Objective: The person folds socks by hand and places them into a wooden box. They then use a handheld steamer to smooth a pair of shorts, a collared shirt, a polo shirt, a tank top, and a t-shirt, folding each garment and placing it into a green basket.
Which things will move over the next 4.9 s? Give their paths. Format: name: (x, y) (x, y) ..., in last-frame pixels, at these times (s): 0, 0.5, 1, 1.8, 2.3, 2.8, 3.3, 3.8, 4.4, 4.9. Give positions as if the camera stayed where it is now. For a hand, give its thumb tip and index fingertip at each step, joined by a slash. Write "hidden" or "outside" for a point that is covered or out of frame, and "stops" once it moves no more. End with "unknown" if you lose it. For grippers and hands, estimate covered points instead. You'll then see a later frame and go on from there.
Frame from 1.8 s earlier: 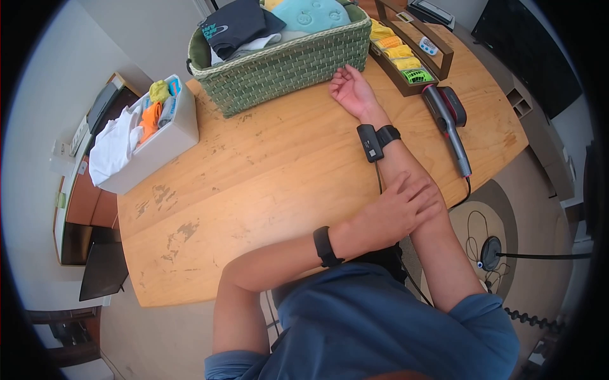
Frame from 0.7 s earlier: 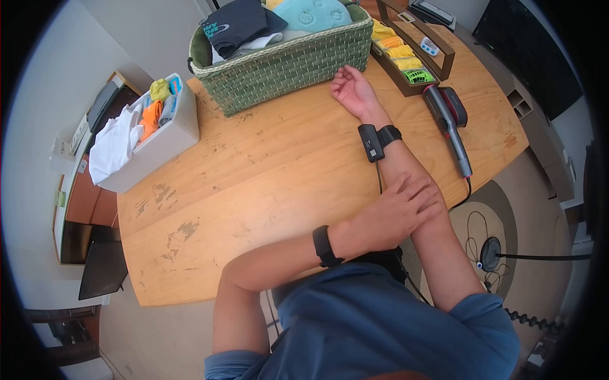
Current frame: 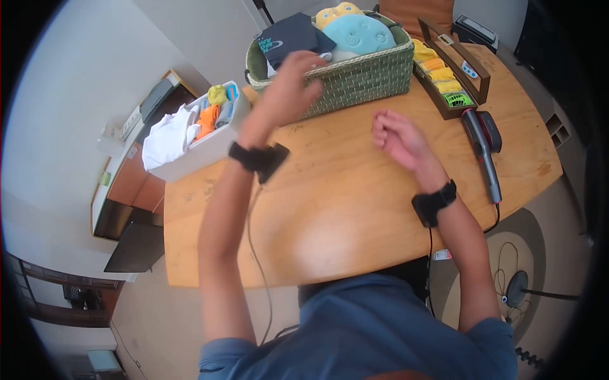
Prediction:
dark gray t-shirt with teal print: (290, 36) (297, 32) (234, 47) (252, 217) stops
plain white garment: (308, 59) (308, 59) (308, 59) (308, 59) (297, 36) (268, 31) (113, 106) (219, 152) (241, 173) (241, 173)
navy and white striped garment: hidden hidden hidden hidden hidden (301, 43) (180, 63) (260, 171) (286, 159) (286, 159)
left hand: (319, 85)/(323, 63) (306, 51)/(299, 40) (186, 22)/(195, 25) (237, 113)/(232, 121) (310, 62)/(319, 54) (264, 18)/(260, 13) (78, 88)/(90, 79) (207, 160)/(204, 165) (307, 66)/(308, 42) (320, 71)/(319, 60)
right hand: (382, 113)/(376, 110) (382, 132)/(377, 131) (376, 138)/(373, 138) (364, 153)/(361, 154) (360, 158)/(358, 160) (361, 158)/(357, 159) (362, 156)/(359, 157) (362, 158)/(360, 158) (357, 166)/(355, 167) (357, 166)/(355, 168)

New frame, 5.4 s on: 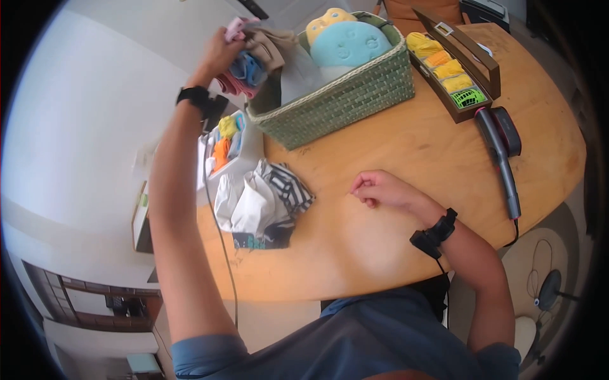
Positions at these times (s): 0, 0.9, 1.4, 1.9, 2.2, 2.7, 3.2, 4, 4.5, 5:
navy and white striped garment: (290, 187) (290, 187) (290, 187) (290, 187) (290, 187) (290, 187) (290, 187) (290, 187) (290, 187) (314, 194)
pink garment: (233, 81) (226, 243) (234, 253) (234, 253) (234, 253) (234, 253) (234, 253) (234, 253) (225, 246) (235, 226)
light blue collared shirt: (247, 68) (245, 185) (256, 189) (256, 189) (256, 189) (256, 189) (256, 189) (256, 189) (237, 182) (253, 181)
tan shorts: (268, 46) (276, 194) (278, 214) (278, 214) (278, 214) (278, 214) (280, 232) (316, 211) (345, 193) (345, 193)
white printed t-shirt: (297, 71) (332, 219) (330, 222) (330, 222) (330, 222) (330, 222) (330, 217) (328, 154) stops
plain charcoal garment: hidden (274, 107) (277, 85) (280, 67) (282, 59) (175, 149) (240, 195) (204, 231) stops
left hand: (244, 41)/(234, 39) (227, 191)/(219, 190) (307, 95)/(304, 77) (324, 95)/(319, 91) (256, 44)/(251, 48) (124, 151)/(129, 152) (238, 227)/(225, 203) (234, 244)/(213, 216) (210, 229)/(201, 220) (217, 231)/(215, 216)
right hand: (355, 194)/(354, 194) (344, 227)/(334, 211) (347, 229)/(337, 221) (349, 227)/(342, 221) (349, 225)/(340, 220) (341, 225)/(334, 209) (306, 230)/(278, 206) (290, 218)/(263, 192) (271, 183)/(265, 178) (321, 158)/(312, 148)

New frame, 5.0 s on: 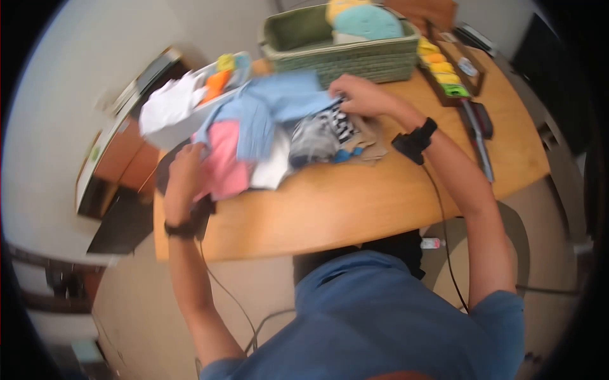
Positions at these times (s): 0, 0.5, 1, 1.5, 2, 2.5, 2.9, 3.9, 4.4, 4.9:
light blue collared shirt: (266, 104) (261, 116) stops
green grip sock: (456, 91) (456, 91) (448, 79) (440, 65) (345, 100) (360, 109) stops
green grip sock: hidden hidden hidden (433, 55) (337, 57) (302, 53) (328, 96) stops
yellow sock: hidden hidden hidden (425, 42) (305, 59) (254, 102) stops
yellow sock: hidden hidden hidden hidden (304, 42) (269, 61) (303, 95) stops
yellow-orange ribbed sock: hidden hidden hidden hidden hidden hidden hidden hidden (430, 48) (297, 32)
bright yellow textured socks: hidden hidden hidden hidden hidden hidden hidden (427, 54) (429, 66) (332, 56)
left hand: (201, 162)/(203, 143) (356, 162)/(364, 161) (358, 174)/(362, 172) stops
right hand: (344, 96)/(335, 86) (448, 82)/(443, 69) (449, 83)/(446, 77) (439, 41)/(440, 40) (315, 32)/(315, 30) (282, 26)/(283, 22) (376, 58)/(377, 53) (433, 62)/(433, 58) (435, 44)/(439, 44) (325, 14)/(325, 10)

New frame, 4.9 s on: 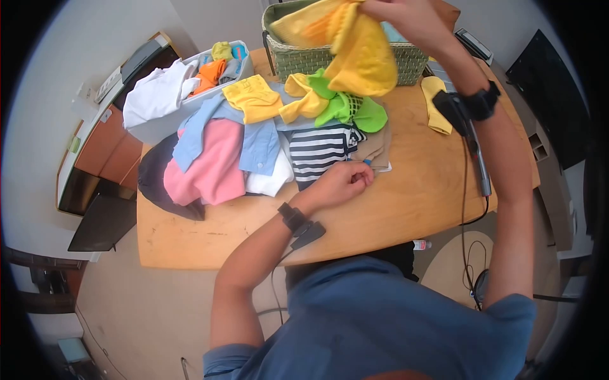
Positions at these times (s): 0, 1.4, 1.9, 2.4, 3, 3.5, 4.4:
yellow-orange ribbed sock: (312, 24) (269, 95) stops
bright yellow textured socks: (364, 59) (332, 124) stops
yellow sock: hidden hidden (438, 45) (415, 55) (407, 122) (407, 122) (410, 133)
yellow sock: hidden hidden (441, 40) (387, 45) (392, 67) (398, 97) (394, 97)
right hand: (357, 8)/(358, 4) (425, 51)/(426, 48) (445, 39)/(449, 37) (416, 18)/(412, 14) (418, 49)/(417, 47) (426, 58)/(427, 50) (427, 113)/(420, 106)

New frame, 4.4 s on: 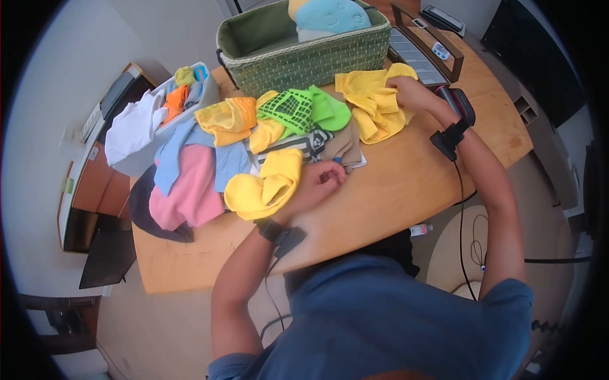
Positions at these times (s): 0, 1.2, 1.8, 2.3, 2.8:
navy and white striped garment: (304, 144) (287, 158) (330, 114) (347, 123) (292, 92)
light blue collared shirt: (224, 160) (224, 160) (213, 136) (226, 146) (226, 146)
green grip sock: (290, 109) (286, 131) (319, 59) (341, 70) (348, 77)
bright yellow textured socks: (265, 187) (281, 103) (286, 70) (303, 82) hidden
yellow sock: (379, 122) (353, 118) stops
yellow sock: (362, 87) (339, 93) hidden hidden hidden
right hand: (396, 97)/(388, 91) (311, 136)/(289, 109) (347, 67)/(337, 49) (363, 86)/(352, 76) (303, 37)/(296, 31)

